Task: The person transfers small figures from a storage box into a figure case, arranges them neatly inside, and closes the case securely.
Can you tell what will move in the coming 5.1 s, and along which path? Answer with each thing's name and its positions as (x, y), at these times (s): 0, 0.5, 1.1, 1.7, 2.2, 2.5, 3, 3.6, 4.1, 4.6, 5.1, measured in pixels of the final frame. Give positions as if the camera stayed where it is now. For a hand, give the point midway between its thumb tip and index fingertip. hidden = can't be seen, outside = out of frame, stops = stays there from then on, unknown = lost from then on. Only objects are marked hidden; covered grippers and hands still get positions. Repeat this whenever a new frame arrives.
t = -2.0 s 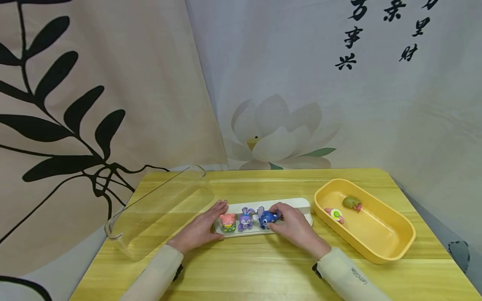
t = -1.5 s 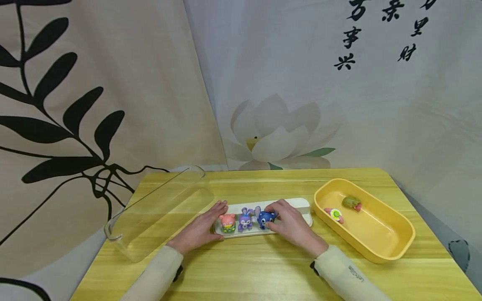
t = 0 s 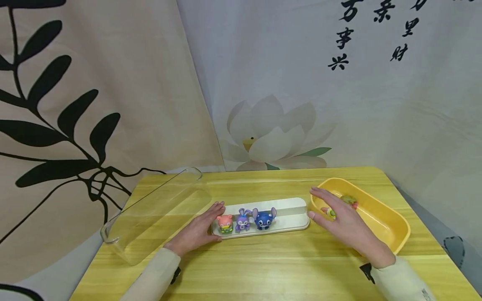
olive-haired figure with pink body: (349, 201) (349, 201) (349, 201) (349, 201) (347, 203) (350, 211) (354, 216) (353, 218) (355, 216) (359, 210) (353, 209)
right hand: (305, 202) (330, 201) (339, 203) (338, 201) (338, 204) (339, 211) (345, 216) (344, 220) (345, 217) (347, 210) (341, 208)

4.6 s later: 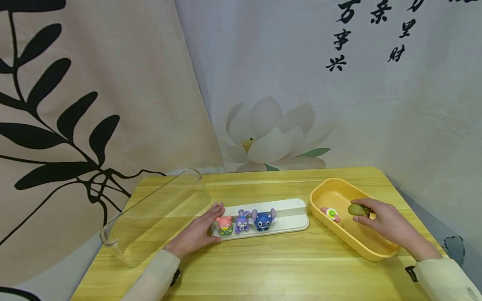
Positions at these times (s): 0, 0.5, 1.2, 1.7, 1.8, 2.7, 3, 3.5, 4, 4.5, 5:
olive-haired figure with pink body: (358, 210) (352, 209) (328, 207) (310, 207) (308, 207) (294, 214) (291, 216) (286, 218) stops
right hand: (347, 210) (341, 209) (317, 207) (302, 205) (301, 205) (290, 210) (286, 213) (283, 215) stops

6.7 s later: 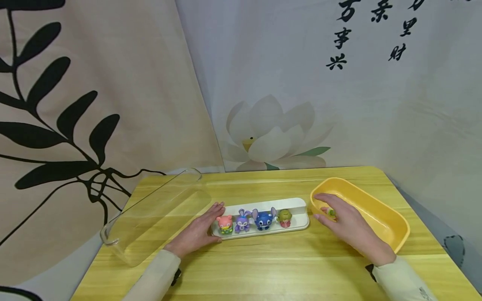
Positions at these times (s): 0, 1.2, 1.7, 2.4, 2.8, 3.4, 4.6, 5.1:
pink figure with white and green hat: (330, 212) (330, 212) (334, 212) (346, 211) (347, 210) (348, 211) (342, 202) (324, 207)
right hand: (310, 206) (323, 208) (325, 212) (338, 210) (337, 209) (337, 209) (332, 202) (315, 206)

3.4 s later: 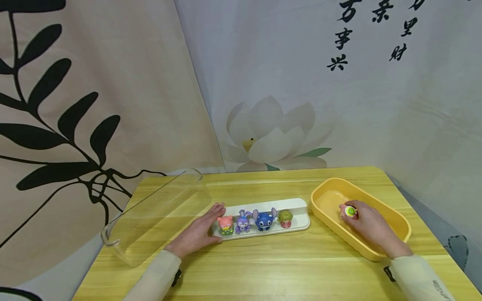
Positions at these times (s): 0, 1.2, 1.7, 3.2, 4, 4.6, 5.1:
pink figure with white and green hat: (349, 212) (343, 203) (325, 208) (302, 216) stops
right hand: (338, 210) (332, 203) (316, 207) (294, 217) (294, 215) (304, 204) (309, 203)

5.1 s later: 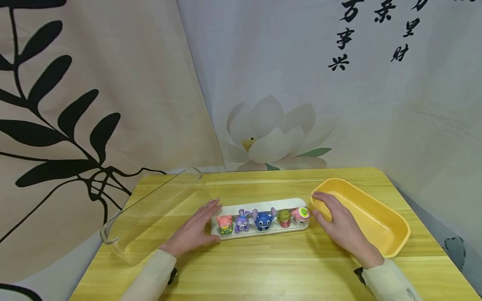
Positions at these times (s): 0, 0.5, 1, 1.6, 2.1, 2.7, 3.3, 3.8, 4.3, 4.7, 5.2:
clear plastic case cover: (156, 214) (156, 214) (156, 214) (156, 214) (158, 214) (160, 204) (167, 201) (178, 205) (193, 202) (212, 200) (233, 198)
left hand: (216, 223) (195, 214) (139, 213) (107, 230) (121, 227) (118, 219) (120, 217) (131, 214) (144, 208) (162, 205) (181, 199)
right hand: (308, 203) (302, 207) (294, 209) (265, 216) (250, 214) (247, 203) (229, 182) (230, 183) (244, 183) (261, 184) (281, 185)

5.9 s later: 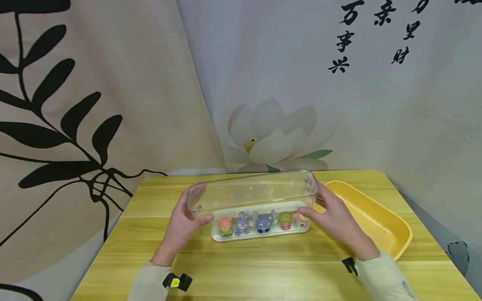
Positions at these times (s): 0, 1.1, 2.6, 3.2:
clear plastic case cover: (253, 201) (262, 205) (260, 207) (260, 209)
left hand: (203, 199) (215, 200) (215, 201) (216, 205)

